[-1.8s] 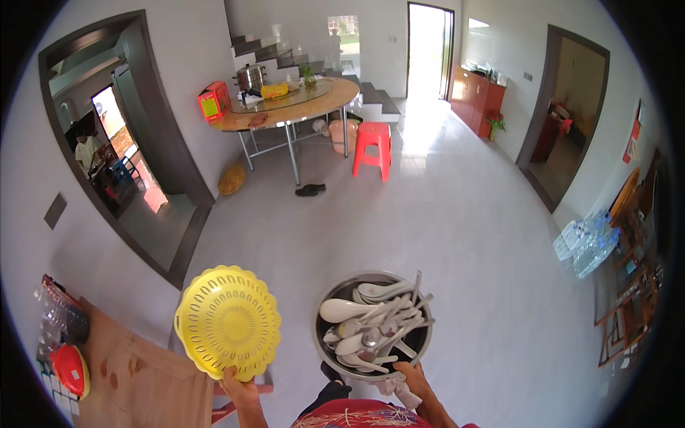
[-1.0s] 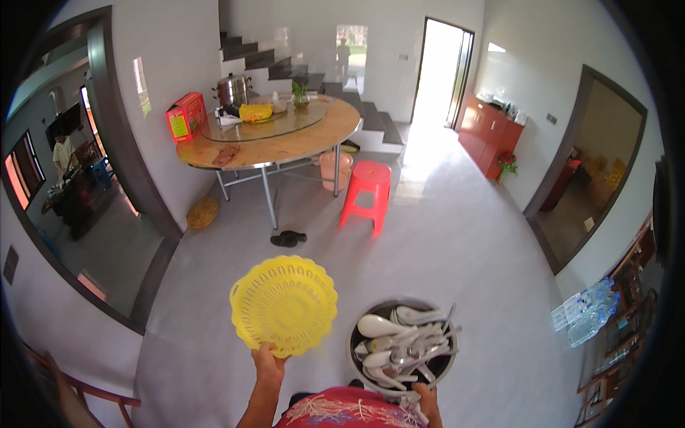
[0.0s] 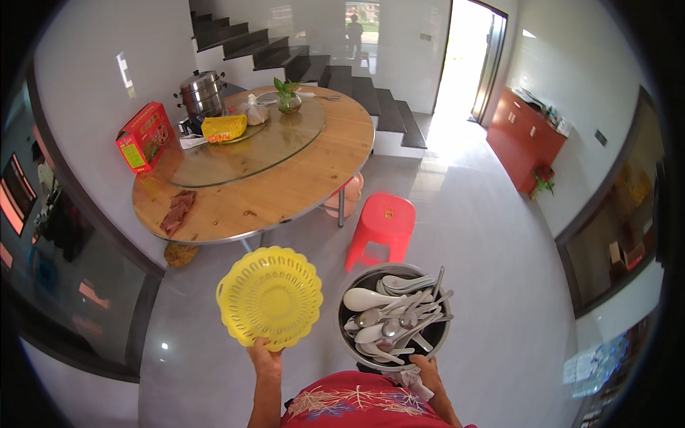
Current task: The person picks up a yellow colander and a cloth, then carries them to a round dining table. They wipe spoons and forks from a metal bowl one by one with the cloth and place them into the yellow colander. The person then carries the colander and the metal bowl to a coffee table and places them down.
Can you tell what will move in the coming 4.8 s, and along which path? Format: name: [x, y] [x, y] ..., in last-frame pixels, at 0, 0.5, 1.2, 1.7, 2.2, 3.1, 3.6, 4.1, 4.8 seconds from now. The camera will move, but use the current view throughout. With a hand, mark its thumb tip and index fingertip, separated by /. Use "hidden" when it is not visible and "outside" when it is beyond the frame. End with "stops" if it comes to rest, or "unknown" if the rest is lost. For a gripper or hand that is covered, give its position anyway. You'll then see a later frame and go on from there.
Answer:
yellow plastic colander: [270, 299] [265, 251] [262, 210] [265, 206] [268, 192] stops
metal bowl of spoons: [393, 317] [366, 216] [331, 167] [326, 167] [326, 159] stops
white cloth: [412, 382] [400, 269] [361, 203] [346, 209] [374, 208] [424, 214] [408, 209] [407, 215] [395, 165]
red plastic stool: [383, 227] [383, 227] [383, 227] [383, 227] [383, 227] [383, 227] [394, 228] [395, 232] [398, 241]
left hand: [268, 339]/[259, 323] [271, 287]/[258, 280] [273, 234]/[262, 234] [274, 225]/[266, 232] [276, 206]/[274, 217] [385, 268]/[382, 270] [445, 262]/[448, 265] [393, 247]/[386, 256] [397, 273]/[376, 279]
right hand: [412, 359]/[412, 353] [395, 246]/[388, 247] [353, 188]/[350, 192] [338, 193]/[337, 200] [367, 200]/[366, 203] [420, 209]/[419, 209] [403, 204]/[402, 206] [403, 214]/[404, 215] [402, 166]/[399, 162]

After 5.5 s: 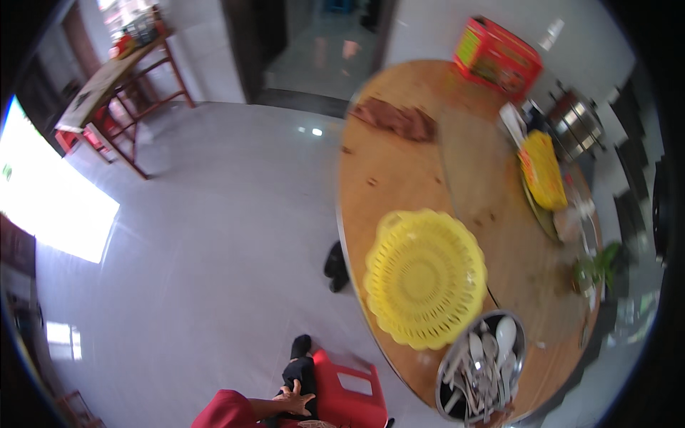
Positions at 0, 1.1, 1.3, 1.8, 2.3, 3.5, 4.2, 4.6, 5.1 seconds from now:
yellow plastic colander: [425, 278] [425, 278] [425, 278] [425, 278] [425, 278] [425, 278] [425, 278] [425, 278] [437, 285]
metal bowl of spoons: [482, 367] [482, 367] [482, 367] [482, 367] [482, 367] [478, 368] [499, 373] stops
white cloth: hidden hidden hidden hidden hidden [510, 384] [511, 404] [516, 402] [519, 401]
left hand: [309, 415]/[314, 396] [313, 382]/[307, 366] [317, 379]/[312, 366] outside unknown

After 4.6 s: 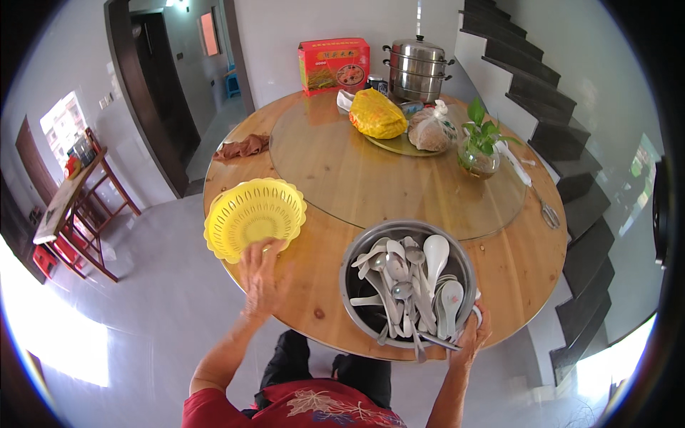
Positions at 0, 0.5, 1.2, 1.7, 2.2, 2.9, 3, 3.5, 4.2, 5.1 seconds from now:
yellow plastic colander: [255, 219] [261, 222] [268, 225] stops
white cloth: [476, 310] [478, 307] [432, 350] [466, 304] [472, 309] [474, 306] [473, 316] [357, 284] [341, 300] [309, 308]
small metal spoon: [405, 304] [405, 304] [405, 304] [405, 304] [373, 295] [362, 268] [350, 273] hidden hidden [270, 305]
left hand: [294, 267]/[286, 246] [272, 267]/[272, 255] [293, 264]/[293, 251] [387, 310]/[372, 305] [382, 299]/[373, 293] [358, 269]/[357, 268] [352, 268]/[355, 267] [368, 317]/[371, 315] [327, 281]/[361, 286] [295, 275]/[329, 277]
right hand: [473, 313]/[472, 304] [477, 308]/[475, 301] [451, 331]/[453, 329] [466, 307]/[467, 303] [470, 308]/[471, 304] [473, 308]/[474, 304] [489, 310]/[488, 306] [378, 310]/[371, 299] [345, 325]/[349, 299] [316, 340]/[319, 311]

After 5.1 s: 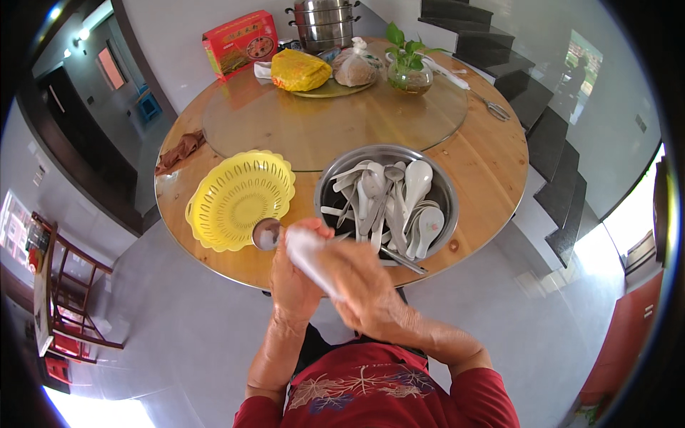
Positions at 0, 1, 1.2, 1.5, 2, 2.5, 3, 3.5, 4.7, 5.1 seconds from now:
white cloth: [309, 257] [266, 237] [280, 254] [329, 305] [296, 251] [301, 272] [270, 272] [307, 306] [309, 301] [313, 302]
small metal spoon: [274, 238] [266, 237] [265, 237] [261, 254] [274, 254] [286, 254] [242, 254] [228, 219] [250, 211] [250, 211]
large metal spoon: hidden hidden hidden hidden hidden hidden hidden hidden [372, 208] [381, 197]
left hand: [281, 232]/[315, 220] [271, 240]/[294, 218] [257, 237]/[281, 216] [254, 234]/[271, 238] [312, 281]/[320, 286] [285, 274]/[288, 270] [258, 274]/[261, 272] [227, 237]/[230, 233] [357, 218]/[346, 212] [373, 215]/[359, 212]
right hand: [331, 288]/[321, 253] [294, 260]/[283, 222] [307, 282]/[290, 252] [340, 305]/[327, 287] [312, 257]/[303, 238] [296, 272]/[297, 260] [281, 292]/[273, 268] [321, 316]/[317, 305] [329, 315]/[322, 295] [328, 316]/[322, 295]

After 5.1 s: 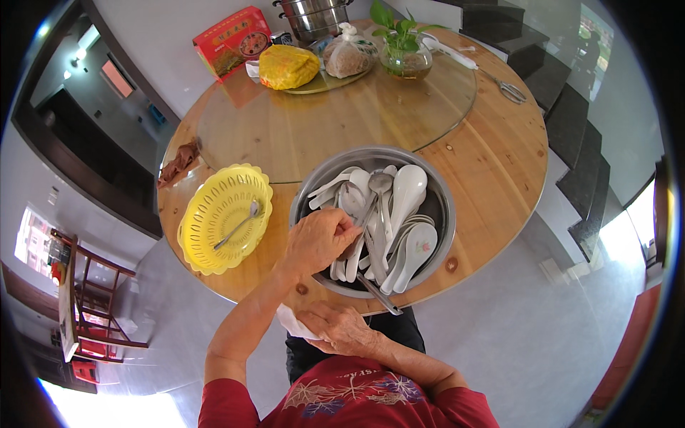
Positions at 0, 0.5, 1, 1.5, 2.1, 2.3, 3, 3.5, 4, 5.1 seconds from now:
white cloth: [294, 323] [302, 329] [435, 313] [358, 218] [330, 229] [317, 228] [334, 193] [307, 220] [281, 279] [290, 313]
large metal spoon: [367, 212] [367, 208] [345, 200] [342, 264] [306, 235] [312, 205] [309, 231] [285, 211] [231, 257] [237, 259]
left hand: [358, 232]/[344, 228] [364, 230]/[347, 232] [338, 212]/[330, 218] [336, 267]/[350, 275] [305, 264]/[329, 280] [297, 271]/[302, 309] [316, 269]/[330, 262] [300, 267]/[316, 267] [218, 214]/[239, 207] [251, 256]/[275, 261]
right hand: [312, 337]/[303, 318] [318, 344]/[309, 326] [439, 318]/[434, 300] [370, 240]/[356, 204] [324, 219]/[309, 206] [297, 225]/[301, 182] [312, 171]/[310, 176] [294, 182]/[287, 212] [257, 264]/[275, 285] [270, 288]/[278, 302]

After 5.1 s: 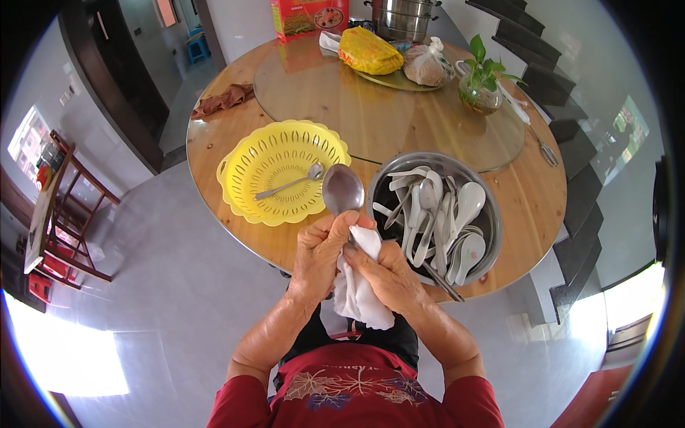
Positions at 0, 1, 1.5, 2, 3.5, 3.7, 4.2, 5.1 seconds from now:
white cloth: [361, 284] [349, 216] [323, 245] [340, 316] [451, 333] [505, 339] [470, 225] [441, 246]
large metal spoon: [346, 212] [330, 216] [322, 218] [308, 155] [296, 187] stops
long-handled metal spork: hidden hidden hidden hidden [429, 163] [417, 185] [407, 269] [392, 220]
left hand: [345, 214]/[363, 227] [350, 264]/[364, 260] [320, 229]/[333, 217] [295, 170]/[299, 159] [399, 193]/[399, 199] [384, 222]/[390, 231] [381, 298]/[391, 302] [353, 275]/[364, 293]
right hand: [351, 253]/[345, 271] [354, 226]/[373, 181] [350, 271]/[346, 235] [365, 331]/[352, 308] [463, 334]/[461, 318] [517, 335]/[514, 321] [475, 227]/[493, 181] [435, 243]/[437, 233]

